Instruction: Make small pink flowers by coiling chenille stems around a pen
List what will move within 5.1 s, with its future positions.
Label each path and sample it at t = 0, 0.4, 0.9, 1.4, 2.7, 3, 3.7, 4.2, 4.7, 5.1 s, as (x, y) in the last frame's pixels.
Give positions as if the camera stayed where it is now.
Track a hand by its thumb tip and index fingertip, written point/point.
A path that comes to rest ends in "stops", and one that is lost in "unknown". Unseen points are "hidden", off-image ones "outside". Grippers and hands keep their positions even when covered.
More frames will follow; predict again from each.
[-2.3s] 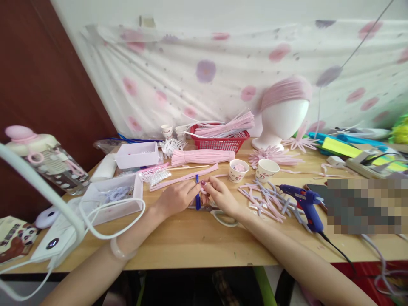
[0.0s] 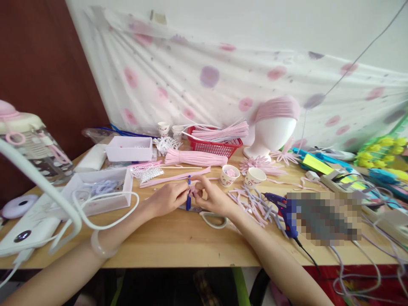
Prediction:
left hand: (187, 192)/(186, 199) (189, 194)/(189, 200) (195, 189)/(193, 196) (192, 185)/(190, 190) (188, 192)/(193, 190) (188, 193)/(190, 194) (193, 197)/(190, 204) (193, 189)/(191, 197) (196, 192)/(196, 195) (195, 192)/(196, 197)
right hand: (194, 197)/(189, 183) (192, 185)/(193, 194) (199, 186)/(198, 193) (197, 187)/(194, 178) (194, 185)/(195, 189) (193, 186)/(196, 191) (196, 194)/(193, 186) (199, 185)/(197, 187) (198, 186)/(199, 182) (201, 183)/(200, 181)

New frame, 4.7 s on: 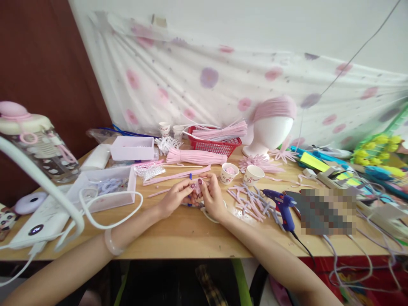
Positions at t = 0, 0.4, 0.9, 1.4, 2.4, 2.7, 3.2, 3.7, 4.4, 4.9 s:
left hand: (198, 187)/(197, 190) (197, 187)/(197, 192) (197, 187)/(196, 191) (196, 186)/(194, 189) (194, 190)/(189, 199) (195, 189)/(188, 201) (192, 180)/(189, 194) (193, 182)/(190, 195) (195, 190)/(195, 196) (195, 187)/(195, 193)
right hand: (200, 182)/(200, 179) (202, 179)/(201, 178) (199, 182)/(200, 175) (199, 182)/(200, 176) (194, 191)/(194, 182) (194, 193)/(194, 182) (195, 188)/(196, 181) (197, 183)/(198, 192) stops

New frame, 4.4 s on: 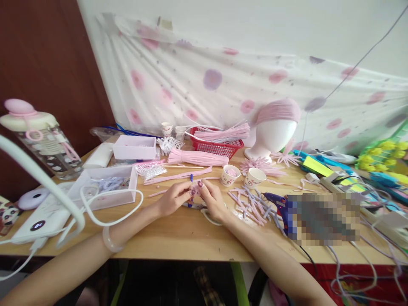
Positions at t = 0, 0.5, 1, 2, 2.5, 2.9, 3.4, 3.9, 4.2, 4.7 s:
small pink chenille flower: (196, 189) (197, 189) (195, 188) (196, 190) (196, 188) (195, 186) (193, 187) (193, 186) (195, 188) (187, 186)
left hand: (195, 192)/(195, 198) (195, 188)/(196, 195) (195, 187)/(195, 194) (190, 192)/(196, 192) (193, 189)/(191, 187) (197, 191)/(194, 194) (196, 188)/(195, 188) (192, 190)/(197, 187) (185, 194)/(198, 188) (190, 188)/(188, 187)
right hand: (198, 184)/(200, 196) (200, 184)/(199, 195) (199, 183)/(201, 193) (199, 184)/(201, 196) (199, 183)/(201, 194) (200, 180)/(202, 190) (200, 181)/(200, 190) (196, 188)/(194, 196) (199, 188)/(195, 195) (195, 188)/(192, 191)

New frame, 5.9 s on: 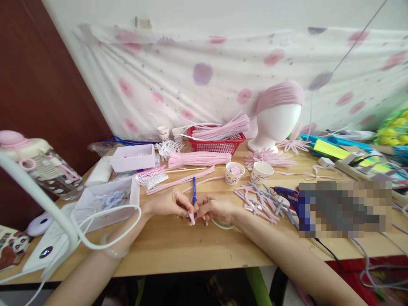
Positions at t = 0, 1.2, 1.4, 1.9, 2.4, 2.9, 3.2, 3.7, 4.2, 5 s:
small pink chenille flower: (192, 217) (199, 203) (200, 201) (209, 206) (212, 204) (216, 202) (214, 197) (204, 191) (206, 195) (209, 194)
white-handled scissors: (218, 221) (244, 220) (239, 218) (216, 221) (225, 222) (227, 217) (234, 208) (222, 197) (234, 202) (234, 202)
left hand: (194, 218)/(193, 220) (188, 201)/(196, 204) (191, 201)/(197, 203) (201, 218)/(208, 219) (218, 225)/(220, 221) (216, 215)/(216, 214) (207, 201)/(215, 201) (205, 189)/(200, 187) (205, 195)/(207, 192) (201, 189)/(205, 193)
right hand: (194, 217)/(194, 216) (258, 230)/(248, 217) (237, 252)/(229, 211) (215, 256)/(216, 213) (223, 244)/(226, 215) (229, 231)/(231, 228) (237, 218)/(238, 216) (219, 194)/(220, 201) (208, 194)/(209, 202) (211, 193)/(215, 203)

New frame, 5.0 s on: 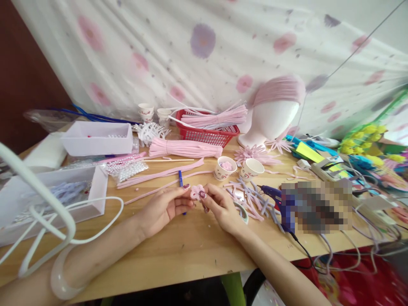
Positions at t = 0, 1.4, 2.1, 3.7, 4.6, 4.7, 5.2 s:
small pink chenille flower: (197, 192) (197, 205) hidden hidden hidden hidden hidden
blue pen: (182, 189) (182, 189) (182, 189) (182, 189) (182, 189) (182, 189) (191, 195)
pink chenille stem: (168, 184) (168, 184) (168, 184) (169, 179) (199, 176) (198, 176) (198, 180)
left hand: (189, 187)/(193, 191) (191, 194)/(192, 190) (190, 194)/(190, 194) (165, 176)/(167, 182) (175, 181)/(185, 178) (174, 184)/(184, 182) (180, 192)/(191, 194)
right hand: (201, 193)/(204, 203) (244, 169)/(243, 180) (203, 210)/(204, 211) (227, 204)/(235, 214) (190, 186)/(192, 188) stops

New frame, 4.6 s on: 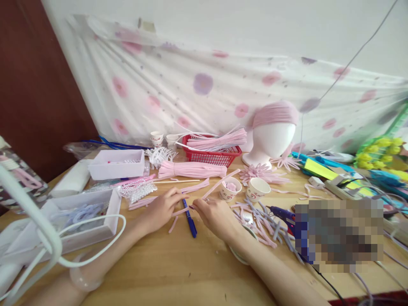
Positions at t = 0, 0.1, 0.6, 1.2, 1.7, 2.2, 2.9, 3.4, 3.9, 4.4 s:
blue pen: (189, 218) (189, 218) (196, 216) (195, 220) (197, 201) (190, 209) (192, 203) (190, 206) (194, 202) (192, 203)
pink chenille stem: (204, 196) (204, 197) (203, 201) (202, 204) (185, 200) (186, 207) (187, 204) (187, 204) (186, 200) (188, 204)
left hand: (182, 202)/(191, 198) (181, 204)/(190, 202) (186, 212)/(197, 215) (184, 213)/(183, 210) (185, 204)/(186, 199) (189, 205)/(184, 207) (187, 200)/(182, 202) (186, 199)/(185, 202) (182, 199)/(184, 200) (188, 204)/(188, 201)
right hand: (195, 206)/(197, 209) (195, 206)/(197, 208) (197, 205)/(195, 208) (199, 203)/(195, 208) (189, 214)/(187, 219) (195, 209)/(198, 213) (185, 219)/(186, 236) (197, 207)/(198, 215) (197, 206)/(194, 214) (191, 214)/(198, 229)

